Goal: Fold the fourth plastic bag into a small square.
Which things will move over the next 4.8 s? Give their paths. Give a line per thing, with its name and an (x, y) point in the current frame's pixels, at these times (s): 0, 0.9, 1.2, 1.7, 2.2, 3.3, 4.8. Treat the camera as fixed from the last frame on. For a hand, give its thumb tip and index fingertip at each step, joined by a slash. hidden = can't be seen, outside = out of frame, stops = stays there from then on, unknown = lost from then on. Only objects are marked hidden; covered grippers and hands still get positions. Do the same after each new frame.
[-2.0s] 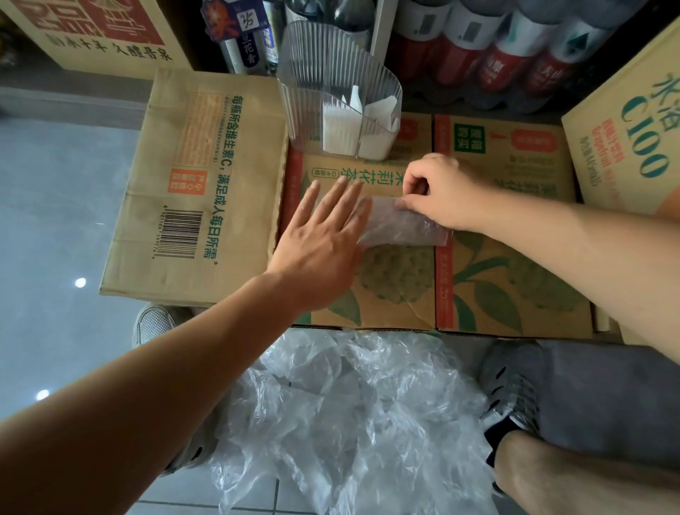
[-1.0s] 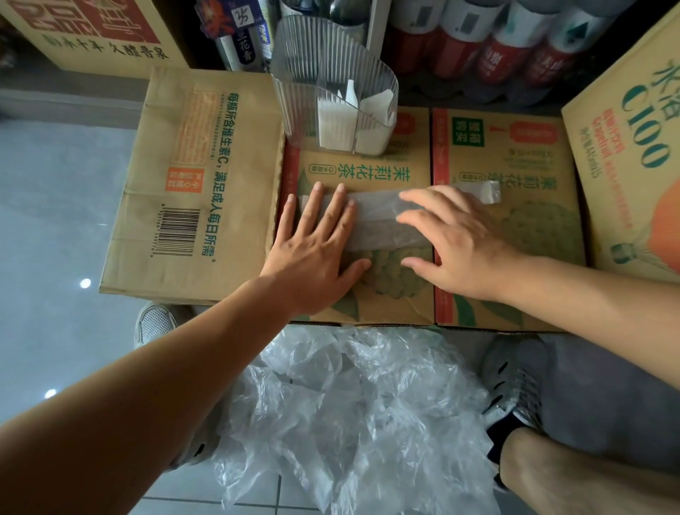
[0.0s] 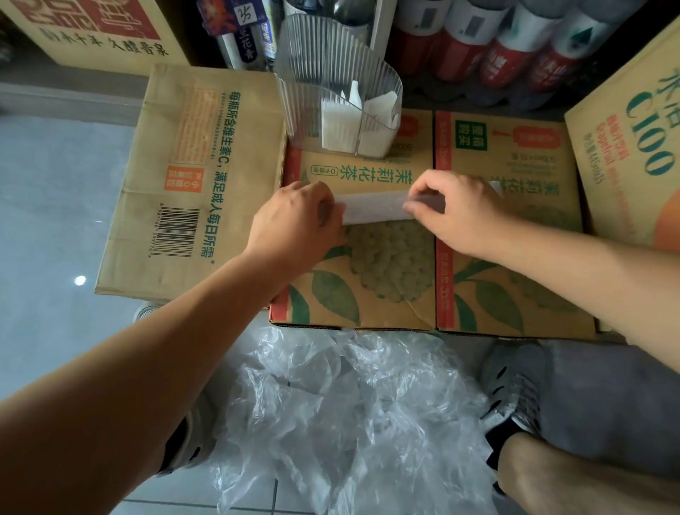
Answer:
translucent plastic bag: (378, 207) (389, 205) (386, 205) (418, 201) (396, 208) (406, 205) (419, 215)
left hand: (335, 200)/(325, 204) (368, 245)/(356, 196) (365, 247)/(338, 190) (363, 255)/(341, 192) (363, 249)/(339, 188) (379, 219)/(373, 223) (388, 266)/(413, 218)
right hand: (406, 205)/(410, 201) (417, 188)/(424, 192) (423, 188)/(428, 189) (376, 247)/(371, 194) (425, 237)/(423, 190) (398, 258)/(396, 220) (428, 203)/(436, 201)

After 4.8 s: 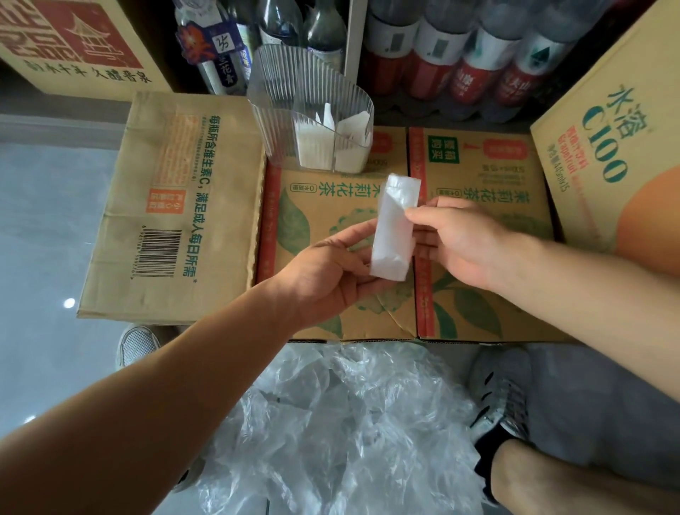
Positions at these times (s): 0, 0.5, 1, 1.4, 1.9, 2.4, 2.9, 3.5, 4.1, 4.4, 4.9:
translucent plastic bag: (394, 227) (393, 234) (392, 245) (392, 245) (376, 229) (376, 240) (387, 238) (390, 241) (376, 228) (377, 228) (380, 223)
left hand: (366, 278)/(390, 231) (395, 262)/(391, 237) (390, 273)/(388, 254) (387, 275)/(385, 257) (357, 212)/(391, 250) (368, 253)/(387, 227) (371, 246)/(393, 223) (378, 263)/(397, 239) (369, 229)/(378, 227) (370, 230)/(376, 227) (374, 225)/(379, 228)
right hand: (402, 216)/(409, 214) (399, 209)/(410, 202) (397, 206)/(400, 203) (403, 205)/(406, 203) (387, 226)/(384, 225) (380, 239)/(381, 237) (386, 220)/(392, 221) (385, 224)/(390, 213) (380, 233)/(389, 233) (386, 240)/(392, 235) (383, 230)/(381, 231)

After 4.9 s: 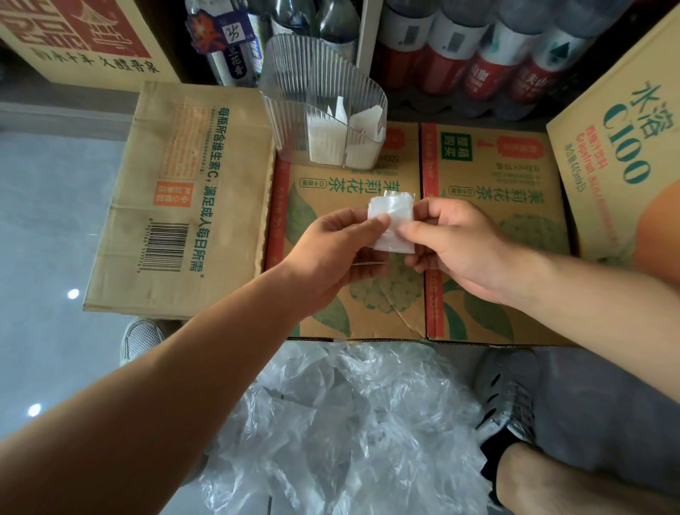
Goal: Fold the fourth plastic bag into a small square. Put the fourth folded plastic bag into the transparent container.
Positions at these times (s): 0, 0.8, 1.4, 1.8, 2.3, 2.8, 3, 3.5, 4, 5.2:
translucent plastic bag: (392, 221) (388, 205) (390, 200) (387, 224) (379, 220) (384, 84) (367, 87) (366, 125) (368, 133) (366, 140)
left hand: (385, 223)/(390, 226) (376, 210)/(382, 215) (374, 209)/(381, 194) (378, 204)/(383, 218) (376, 224)/(372, 220) (363, 110)/(346, 76) (350, 131)/(337, 45) (354, 123)/(334, 44) (351, 125)/(334, 42) (353, 123)/(335, 38)
right hand: (395, 228)/(393, 229) (391, 212)/(389, 212) (396, 208)/(385, 189) (407, 206)/(399, 219) (388, 225)/(389, 208) (401, 75)/(401, 67) (381, 73)/(371, 70) (369, 112)/(358, 110) (380, 159)/(361, 126) (356, 164)/(355, 130)

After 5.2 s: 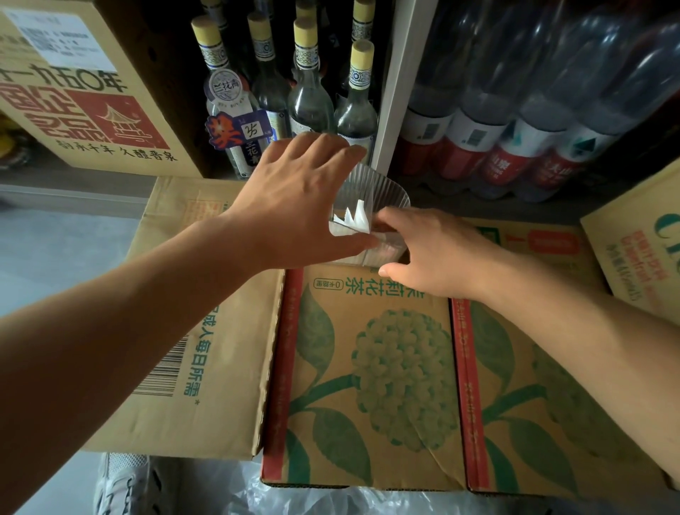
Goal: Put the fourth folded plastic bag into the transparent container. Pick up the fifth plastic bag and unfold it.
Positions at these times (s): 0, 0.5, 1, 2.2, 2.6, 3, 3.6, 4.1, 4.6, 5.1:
translucent plastic bag: hidden hidden hidden outside (392, 505) (393, 385) (381, 354) (401, 345) (425, 364) (442, 364)
left hand: (376, 237)/(356, 147) (382, 215)/(352, 122) (326, 418)/(306, 408) outside (350, 506)/(331, 459) (331, 364)/(331, 362) (308, 305)/(305, 292) (289, 273)/(284, 286) (340, 349)/(331, 358) (373, 342)/(364, 347)
right hand: (376, 267)/(375, 230) (401, 257)/(397, 218) (388, 506)/(390, 506) outside (461, 420)/(465, 437) (455, 373)/(462, 365) (459, 343)/(473, 347) (462, 375)/(471, 357) (469, 395)/(471, 394) (496, 402)/(478, 390)

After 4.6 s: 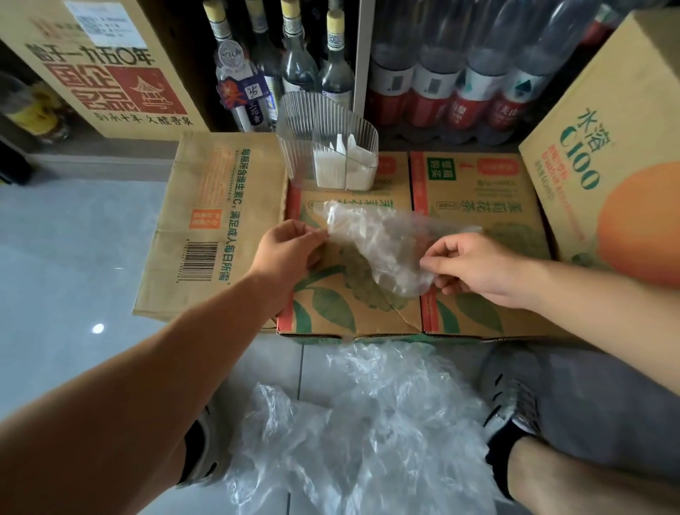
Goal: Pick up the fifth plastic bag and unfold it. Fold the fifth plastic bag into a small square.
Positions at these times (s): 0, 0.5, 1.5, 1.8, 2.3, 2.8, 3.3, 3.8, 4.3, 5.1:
translucent plastic bag: (389, 244) (401, 244) (380, 270) (376, 269) (371, 252) (361, 266) (355, 253) (364, 257) (347, 257) (359, 257)
left hand: (327, 237)/(321, 240) (353, 235)/(346, 241) (338, 287)/(338, 247) (334, 295)/(341, 237) (338, 283)/(328, 283) (324, 213)/(326, 219) (303, 204)/(313, 208) (302, 204)/(304, 211) (340, 279)/(331, 244) (337, 296)/(329, 271)
right hand: (422, 268)/(424, 267) (435, 259)/(428, 261) (345, 236)/(355, 224) (344, 228)/(349, 225) (346, 208)/(360, 203) (368, 234)/(379, 221) (422, 251)/(434, 259) (440, 217)/(449, 216) (356, 283)/(355, 242) (379, 315)/(384, 294)

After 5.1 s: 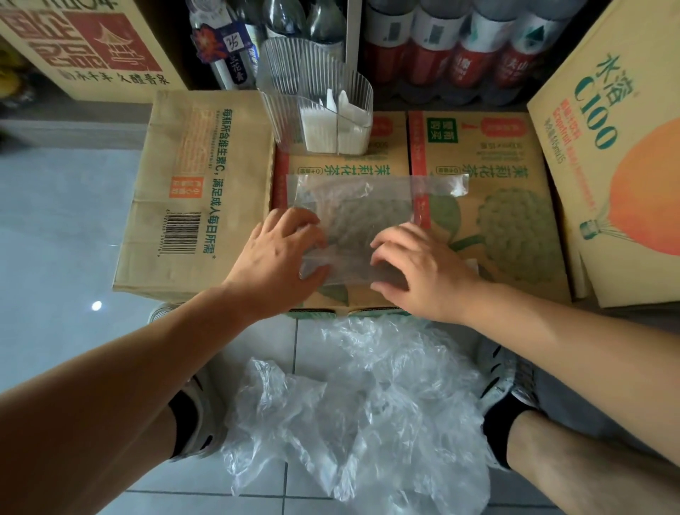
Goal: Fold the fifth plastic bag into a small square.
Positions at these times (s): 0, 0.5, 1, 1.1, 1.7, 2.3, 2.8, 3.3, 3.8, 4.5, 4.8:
translucent plastic bag: (353, 226) (347, 223) (350, 209) (353, 208) (358, 191) (363, 184) (352, 180) (363, 185) (359, 177) (353, 172) (352, 174)
left hand: (330, 269)/(321, 242) (313, 297)/(314, 264) (310, 208)/(308, 208) (314, 195)/(310, 196) (312, 168)/(301, 169) (331, 192)/(327, 166) (345, 221)/(330, 176) (346, 222)/(332, 176) (334, 214)/(332, 189) (308, 158)/(298, 160) (308, 157)/(296, 161)
right hand: (374, 288)/(380, 266) (380, 271)/(385, 271) (377, 221)/(383, 218) (380, 201)/(387, 204) (379, 172)/(391, 173) (379, 168)/(388, 165) (357, 230)/(351, 186) (383, 223)/(386, 194) (383, 197)/(384, 195) (383, 156)/(387, 164) (390, 160)/(389, 161)

